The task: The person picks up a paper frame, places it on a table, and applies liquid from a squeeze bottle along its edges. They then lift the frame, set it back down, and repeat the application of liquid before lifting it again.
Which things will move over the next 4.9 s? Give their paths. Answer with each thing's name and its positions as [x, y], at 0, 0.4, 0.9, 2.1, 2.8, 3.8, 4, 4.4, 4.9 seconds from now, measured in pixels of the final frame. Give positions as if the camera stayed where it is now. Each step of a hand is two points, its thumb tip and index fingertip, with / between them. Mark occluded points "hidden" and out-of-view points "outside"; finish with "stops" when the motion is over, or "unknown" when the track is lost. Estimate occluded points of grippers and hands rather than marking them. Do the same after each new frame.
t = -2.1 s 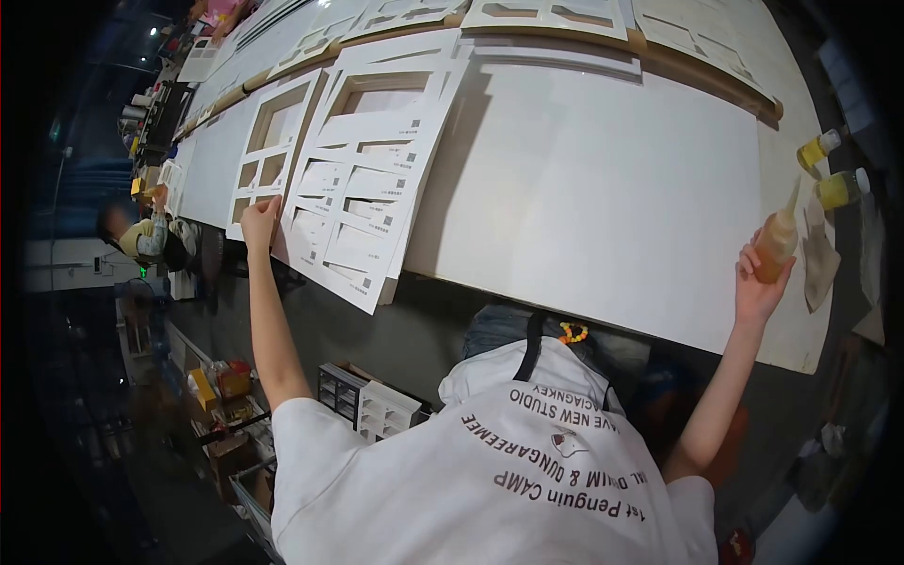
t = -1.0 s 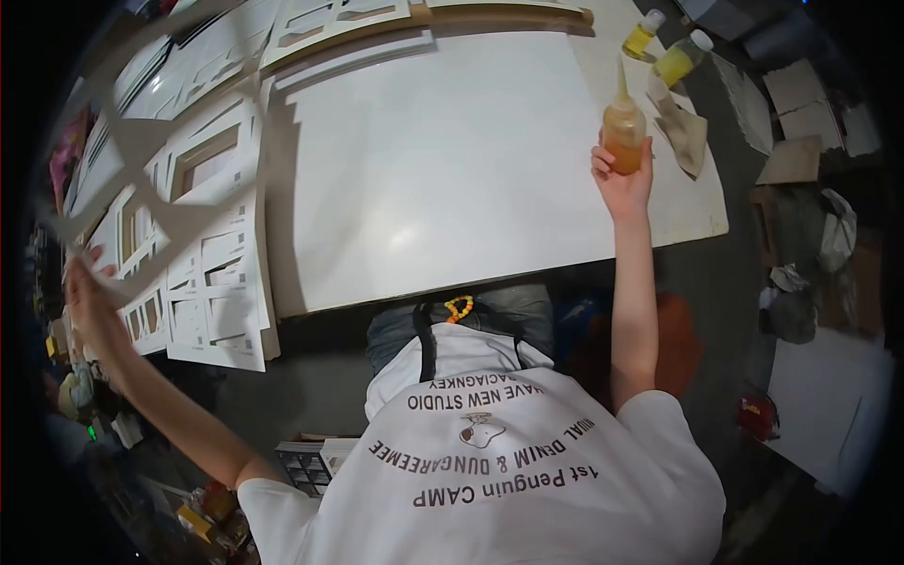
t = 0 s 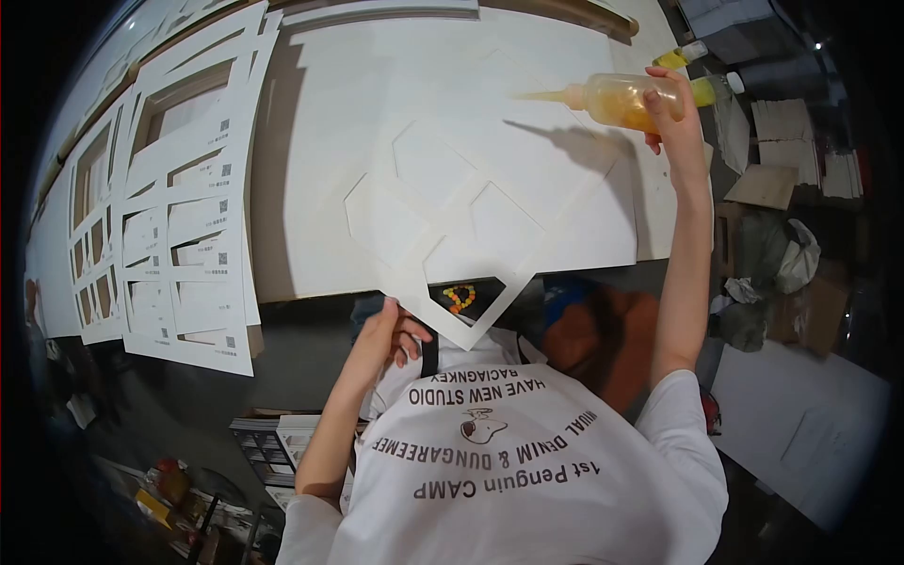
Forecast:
white paper frame with cut-out windows: [473, 181] [473, 188] [475, 184] [487, 178] stops
squeeze bottle of amber liquid: [626, 102] [596, 82] [583, 71] [562, 67] [588, 56] [596, 58] [594, 57] [591, 58] [565, 87]
left hand: [390, 297]/[421, 326] [411, 284]/[440, 307] [418, 277]/[451, 295] [468, 292]/[483, 318] [459, 295]/[473, 324] stops
right hand: [646, 87]/[649, 77] [606, 66]/[617, 51] [593, 56]/[602, 36] [569, 49]/[581, 33] [597, 39]/[610, 32] [607, 43]/[625, 47] [605, 44]/[623, 49] [600, 43]/[620, 46] [575, 67]/[593, 66]

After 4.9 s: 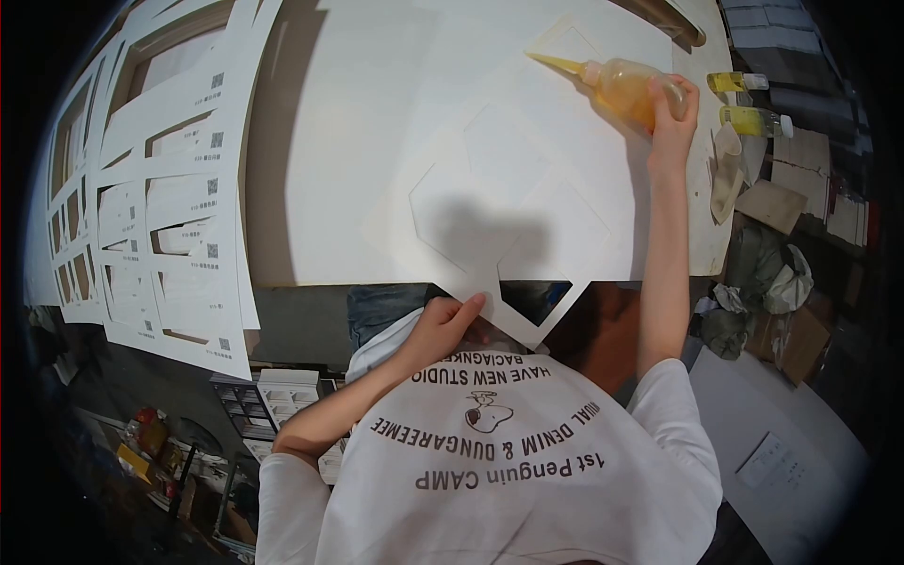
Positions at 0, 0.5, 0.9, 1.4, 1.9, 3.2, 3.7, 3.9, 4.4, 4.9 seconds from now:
squeeze bottle of amber liquid: [634, 93] [588, 142] [532, 191] [550, 200] [542, 216] [640, 205] [600, 253] [573, 282] [573, 291] [703, 237]
left hand: [483, 298]/[490, 325] [481, 297]/[491, 325] [482, 297]/[492, 326] [482, 300]/[493, 326] [488, 313]/[495, 324] [488, 310]/[494, 316] [488, 307]/[495, 311] [489, 309]/[496, 311] [489, 309]/[496, 312] [438, 298]/[450, 311]
right hand: [654, 78]/[669, 79] [605, 127]/[622, 118] [541, 181]/[566, 160] [564, 194]/[594, 179] [555, 209]/[586, 191] [667, 201]/[677, 197] [620, 248]/[638, 236] [589, 277]/[607, 261] [593, 286]/[611, 262] [727, 247]/[727, 240]

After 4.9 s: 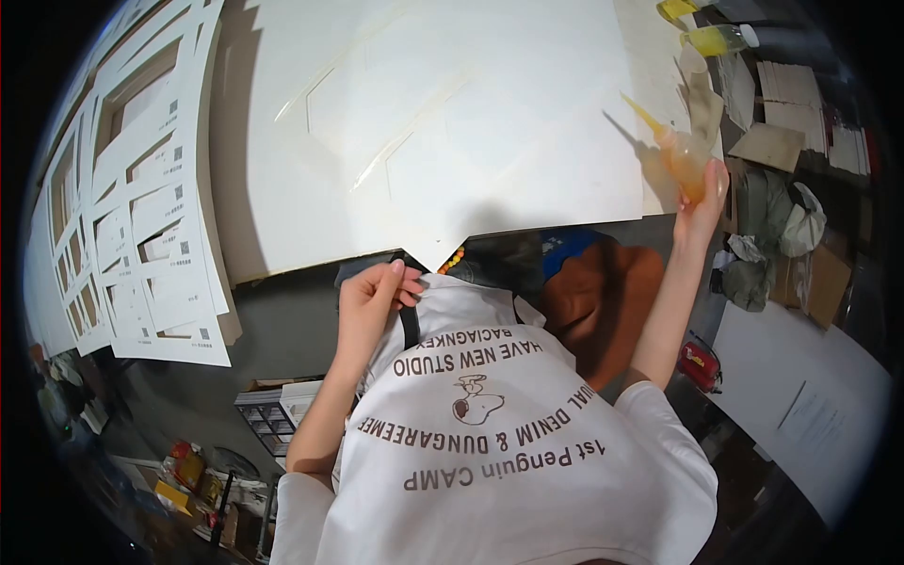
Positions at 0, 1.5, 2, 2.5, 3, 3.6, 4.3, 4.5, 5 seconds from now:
white paper frame with cut-out windows: [441, 90] [455, 100] [445, 106] [435, 121] [509, 148] [473, 126] stops
squeeze bottle of amber liquid: [684, 160] [631, 191] [561, 259] [577, 258] [532, 81] outside [479, 19] [477, 54] [472, 195]
left hand: [399, 264]/[416, 278] [419, 260]/[435, 278] [407, 256]/[429, 273] [412, 252]/[429, 276] [315, 261]/[343, 266] [407, 289]/[414, 275] [397, 278]/[406, 270] stops
right hand: [712, 163]/[712, 159] [653, 184]/[665, 176] [580, 248]/[598, 230] [596, 251]/[609, 227] [543, 59]/[556, 32] outside outside [479, 34]/[491, 14] [476, 184]/[489, 153]

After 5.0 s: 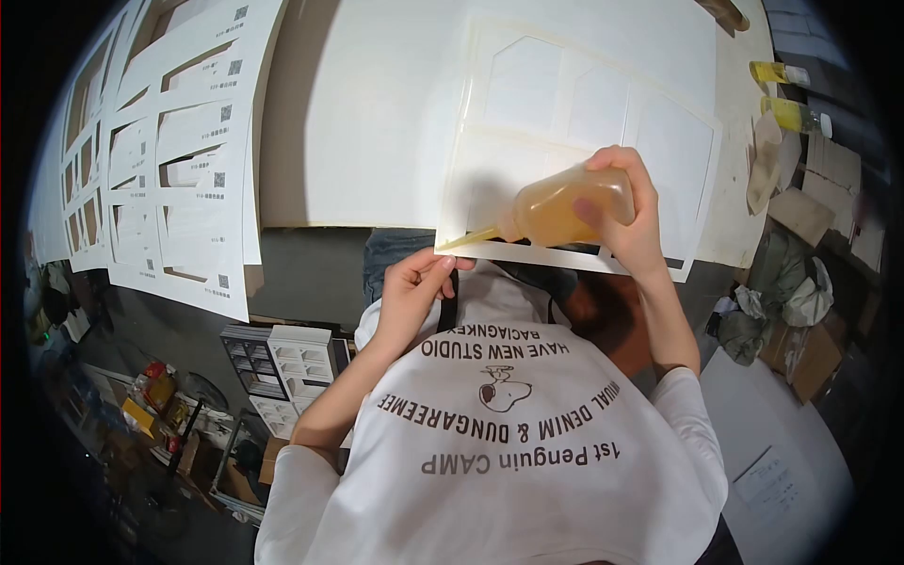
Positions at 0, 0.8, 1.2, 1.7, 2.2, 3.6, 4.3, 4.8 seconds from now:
white paper frame with cut-out windows: [588, 141] [617, 138] [567, 105] [552, 97] [556, 104] [587, 122] [588, 130] [613, 141]
squeeze bottle of amber liquid: [568, 206] [714, 100] [666, 50] [649, 54] [595, 155] [703, 109] [666, 217] [703, 218]
left hand: [449, 261]/[463, 254] [409, 210]/[426, 221] [341, 186]/[362, 197] [337, 181]/[360, 191] [340, 181]/[361, 195] [325, 157]/[367, 141] [331, 155]/[374, 144] [341, 157]/[377, 127]
right hand: [577, 198]/[595, 170] [748, 99]/[747, 88] [688, 38]/[697, 35] [667, 41]/[680, 34] [607, 145]/[626, 122] [721, 100]/[730, 93] [681, 210]/[694, 192] [734, 218]/[735, 196]

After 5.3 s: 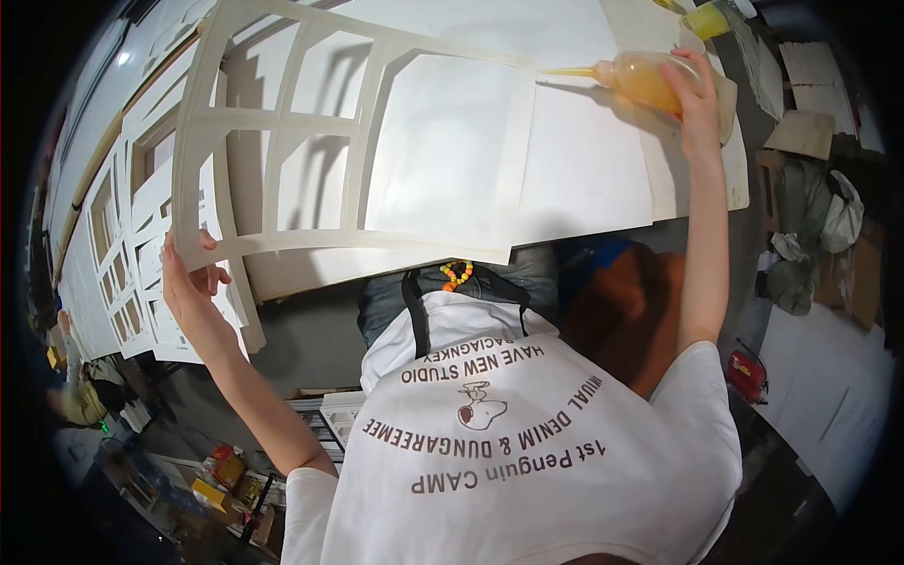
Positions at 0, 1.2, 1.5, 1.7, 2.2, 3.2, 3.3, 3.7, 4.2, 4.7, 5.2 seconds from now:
white paper frame with cut-out windows: [350, 130] [359, 141] [364, 139] [354, 136] [310, 122] hidden hidden hidden hidden [101, 110] [94, 108]
squeeze bottle of amber liquid: [653, 81] [608, 222] [636, 200] [631, 220] [670, 115] [671, 120] [671, 119] [672, 124] [679, 126] [681, 125] [657, 112]
left hand: [166, 249]/[194, 220] [193, 229]/[215, 210] [187, 230]/[218, 215] [169, 232]/[211, 232] [111, 292]/[155, 221] unknown
right hand: [666, 68]/[673, 58] [618, 216]/[628, 193] [646, 201]/[664, 176] [650, 215]/[662, 182] [695, 127]/[661, 101] [695, 132]/[662, 103] [693, 132]/[661, 102] [686, 132]/[660, 103] [683, 135]/[661, 106] [682, 134]/[659, 106] [675, 125]/[650, 92]

